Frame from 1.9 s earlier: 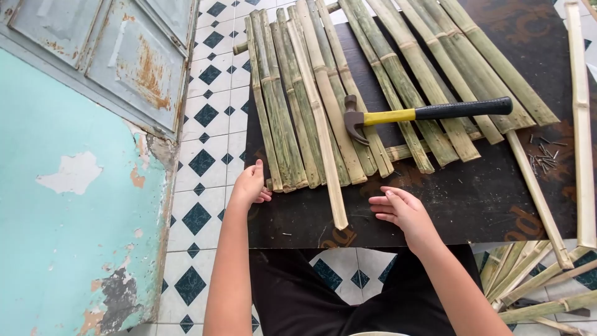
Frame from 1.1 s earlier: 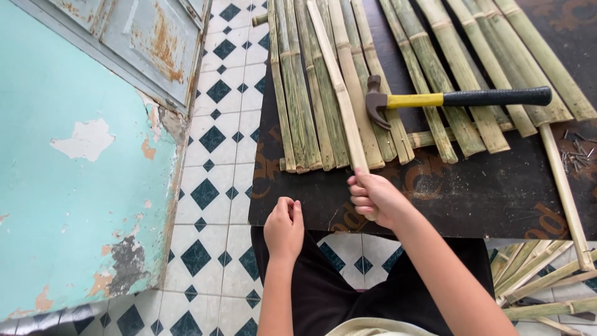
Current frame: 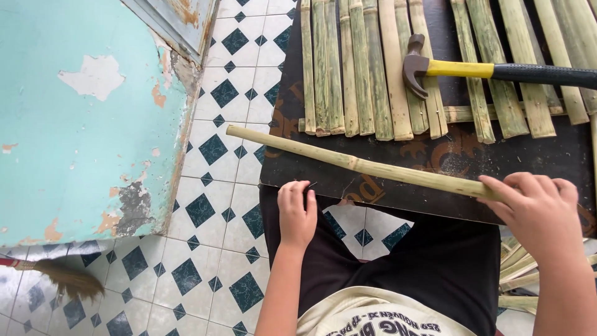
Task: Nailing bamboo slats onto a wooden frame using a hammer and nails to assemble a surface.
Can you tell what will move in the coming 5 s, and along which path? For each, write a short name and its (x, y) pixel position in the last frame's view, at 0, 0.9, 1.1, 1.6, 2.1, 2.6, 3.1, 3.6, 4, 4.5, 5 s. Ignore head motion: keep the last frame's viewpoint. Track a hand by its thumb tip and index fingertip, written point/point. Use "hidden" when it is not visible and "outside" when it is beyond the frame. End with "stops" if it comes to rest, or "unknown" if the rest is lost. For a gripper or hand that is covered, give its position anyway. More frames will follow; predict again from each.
long bamboo slat: (366, 167) (374, 169) (374, 169) (374, 169) (374, 169) (376, 166) (345, 166) (337, 166) stops
claw hammer with yellow and black handle: (499, 71) (499, 71) (499, 71) (499, 71) (499, 71) (499, 71) (499, 71) (498, 73) (502, 98) (563, 269) (494, 335)
small metal nail: hidden hidden hidden (344, 195) (372, 223) (360, 222) (371, 189) (359, 144) (376, 160) (439, 171) (465, 172)
left hand: (310, 192)/(308, 184) (320, 182)/(315, 175) (316, 177)/(316, 179) (341, 193)/(340, 179) (369, 220)/(369, 216) (360, 222)/(363, 210) (373, 188)/(376, 187) (360, 150)/(363, 147) (378, 161)/(375, 157) (437, 170)/(441, 172) (465, 170)/(462, 176)
right hand: (488, 205)/(486, 183) (465, 239)/(461, 223) (446, 234)/(446, 217) (419, 222)/(428, 196) (416, 232)/(408, 216) (397, 174)/(394, 160) (389, 169)/(379, 159) (455, 91)/(460, 64) (459, 89)/(466, 88) (524, 227)/(537, 249) (477, 295)/(490, 313)

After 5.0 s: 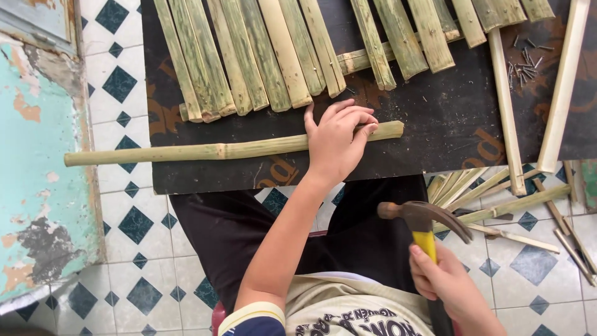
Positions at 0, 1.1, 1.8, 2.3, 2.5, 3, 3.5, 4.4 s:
claw hammer with yellow and black handle: (433, 280) (423, 266) (421, 267) stops
small metal nail: (376, 125) (374, 126) (372, 133) (375, 137) (377, 136) (379, 139) (370, 139) (372, 135)
left hand: (373, 125)/(373, 131) (370, 125)/(368, 132) (371, 130)/(369, 135) (376, 134)/(373, 141) (375, 134)/(373, 142) (376, 136)/(375, 143) (369, 143)/(377, 135) (370, 135)/(378, 134)
right hand: (411, 248)/(425, 263) (402, 236)/(405, 251) (399, 238)/(407, 251) (393, 238)/(407, 252) (393, 238)/(407, 252) (397, 241)/(410, 253) (394, 245)/(398, 255) (397, 242)/(398, 254)

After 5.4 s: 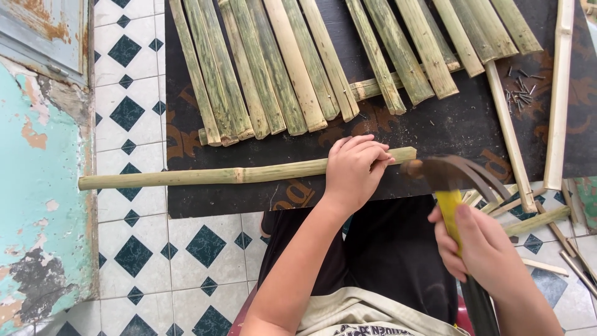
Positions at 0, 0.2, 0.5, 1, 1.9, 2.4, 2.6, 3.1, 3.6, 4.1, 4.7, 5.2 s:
claw hammer with yellow and black handle: (467, 261) (458, 251) (455, 244) (448, 243) (451, 240) (462, 242) (462, 239) (450, 239) (459, 254) (478, 262) (475, 254) (470, 256)
left hand: (390, 159)/(386, 164) (388, 166)/(384, 161) (383, 164)/(384, 160) (384, 162)/(387, 154) (364, 166)/(367, 162) (336, 169)/(355, 166) (338, 161)/(351, 162) (351, 157)/(345, 158) (342, 158)/(343, 157) (339, 161)/(354, 155) (367, 164)/(368, 142) (356, 170)/(361, 145)
right hand: (457, 200)/(428, 224) (443, 190)/(418, 208) (439, 184)/(414, 203) (430, 182)/(408, 202) (433, 172)/(413, 200) (444, 171)/(419, 202) (433, 172)/(420, 208) (428, 167)/(414, 203) (452, 180)/(426, 212) (458, 185)/(437, 221) (443, 173)/(430, 212) (446, 174)/(432, 217)

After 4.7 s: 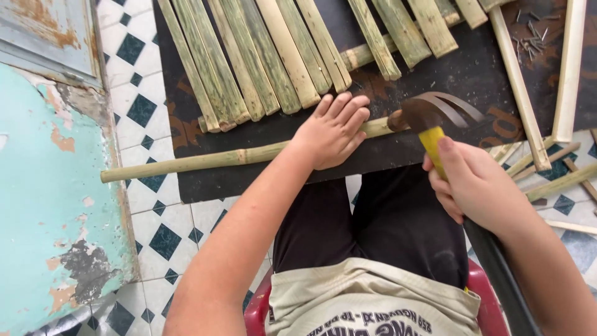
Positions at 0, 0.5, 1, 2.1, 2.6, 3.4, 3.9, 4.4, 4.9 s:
long bamboo slat: (259, 154) (259, 154) (259, 154) (259, 154) (259, 154) (260, 165) (255, 170) (255, 191) (263, 181)
claw hammer with yellow and black handle: (473, 217) (468, 219) (460, 215) (454, 214) (467, 268) (432, 275) (431, 272) stops
small metal nail: (383, 125) (383, 125) (383, 125) (383, 125) (383, 125) (382, 149) (367, 168) (370, 206) hidden
left hand: (365, 135)/(364, 112) (355, 142)/(358, 117) (354, 146)/(355, 121) (357, 146)/(359, 119) (368, 142)/(357, 115) (364, 158)/(368, 140) (361, 178)/(334, 185) (368, 211)/(346, 206) (345, 215)/(381, 222)
right hand: (437, 135)/(427, 178) (440, 137)/(430, 182) (424, 137)/(427, 182) (423, 137)/(426, 186) (466, 196)/(443, 237) (403, 218)/(402, 251) (404, 219)/(403, 251) (405, 218)/(402, 249) (405, 218)/(417, 258)

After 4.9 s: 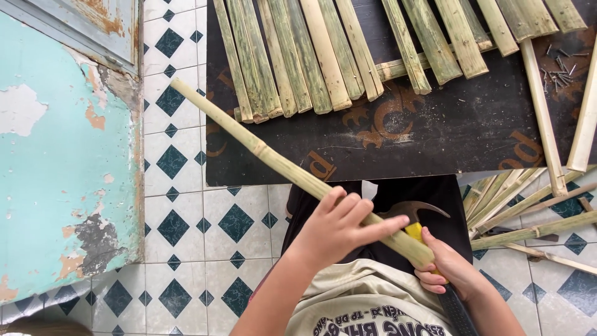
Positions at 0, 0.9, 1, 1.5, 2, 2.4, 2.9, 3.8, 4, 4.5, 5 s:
long bamboo slat: (291, 172) (266, 146) (265, 145) (267, 145) (330, 156) (387, 147) (375, 139) (459, 95) (467, 93) (485, 123) (298, 86)
left hand: (370, 208)/(406, 217) (342, 177)/(352, 174) (342, 179)/(351, 175) (345, 178)/(356, 176) (426, 157)/(455, 145) (497, 156)/(544, 130) (378, 157)/(369, 124) (432, 129)/(474, 100) (454, 111)/(479, 99) (459, 131)/(491, 123) (357, 61)/(351, 31)
right hand: (421, 226)/(429, 265) (421, 227)/(415, 256) (422, 226)/(414, 255) (421, 226)/(413, 255) (422, 225)/(413, 255) (416, 236)/(418, 258) (420, 224)/(415, 253) stops

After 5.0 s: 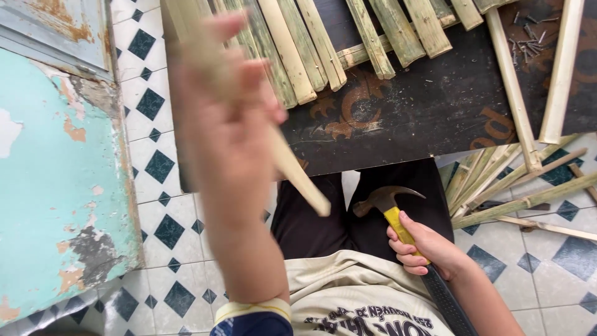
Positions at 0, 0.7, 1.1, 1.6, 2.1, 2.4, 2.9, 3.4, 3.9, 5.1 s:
long bamboo slat: (233, 89) (248, 161) (247, 153) (273, 129) (285, 137) (279, 126) (324, 105) (395, 102) (329, 20) (253, 75)
claw hammer with yellow and black handle: (424, 262) (423, 264) (422, 265) (422, 266) (417, 260) (418, 260) (416, 255) (415, 255) (415, 252) (407, 203)
left hand: (252, 67)/(248, 32) (199, 159)/(206, 159) (224, 151)/(226, 147) (255, 131)/(245, 140) (270, 140)/(257, 141) (281, 129)/(269, 109) (325, 89)/(332, 94) (386, 251)/(390, 207) (349, 88)/(339, 69) (234, 230)/(222, 229)
right hand: (397, 211)/(394, 240) (395, 212)/(394, 241) (395, 212)/(393, 242) (394, 213)/(392, 241) (397, 212)/(393, 242) (397, 212)/(392, 240) (397, 210)/(393, 239) (394, 214)/(390, 246) (399, 210)/(392, 238) (342, 205)/(355, 193)

